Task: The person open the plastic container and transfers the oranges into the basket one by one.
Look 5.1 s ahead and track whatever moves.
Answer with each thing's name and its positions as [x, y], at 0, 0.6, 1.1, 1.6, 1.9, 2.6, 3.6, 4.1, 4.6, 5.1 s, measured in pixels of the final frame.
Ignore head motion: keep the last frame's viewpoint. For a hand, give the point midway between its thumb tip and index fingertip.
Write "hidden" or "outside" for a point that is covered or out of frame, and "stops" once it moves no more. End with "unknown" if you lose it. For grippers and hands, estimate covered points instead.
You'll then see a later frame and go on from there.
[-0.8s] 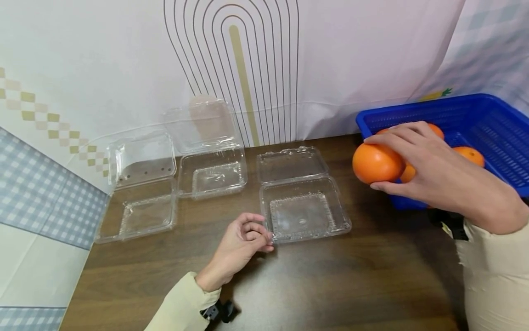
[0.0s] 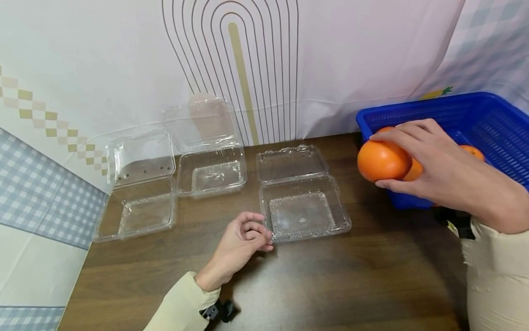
orange: [384, 160] [393, 159] [400, 160] [410, 161] [415, 161] [424, 163] [426, 168] [428, 172] stops
right hand: [377, 165] [384, 163] [392, 164] [403, 161] [405, 161] [414, 159] [418, 164] [421, 167] [425, 166] [429, 166]

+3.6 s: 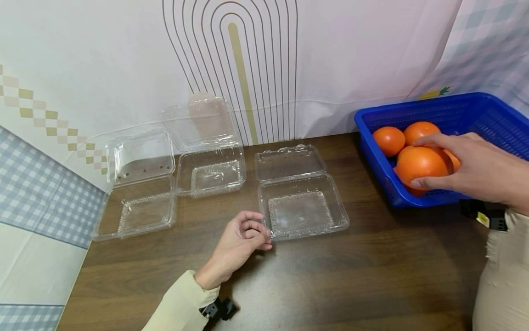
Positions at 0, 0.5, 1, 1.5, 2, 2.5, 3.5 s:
orange: [422, 167] [425, 171] [426, 174] [426, 174] [425, 175] [424, 175] [459, 130]
right hand: [414, 164] [417, 167] [421, 165] stops

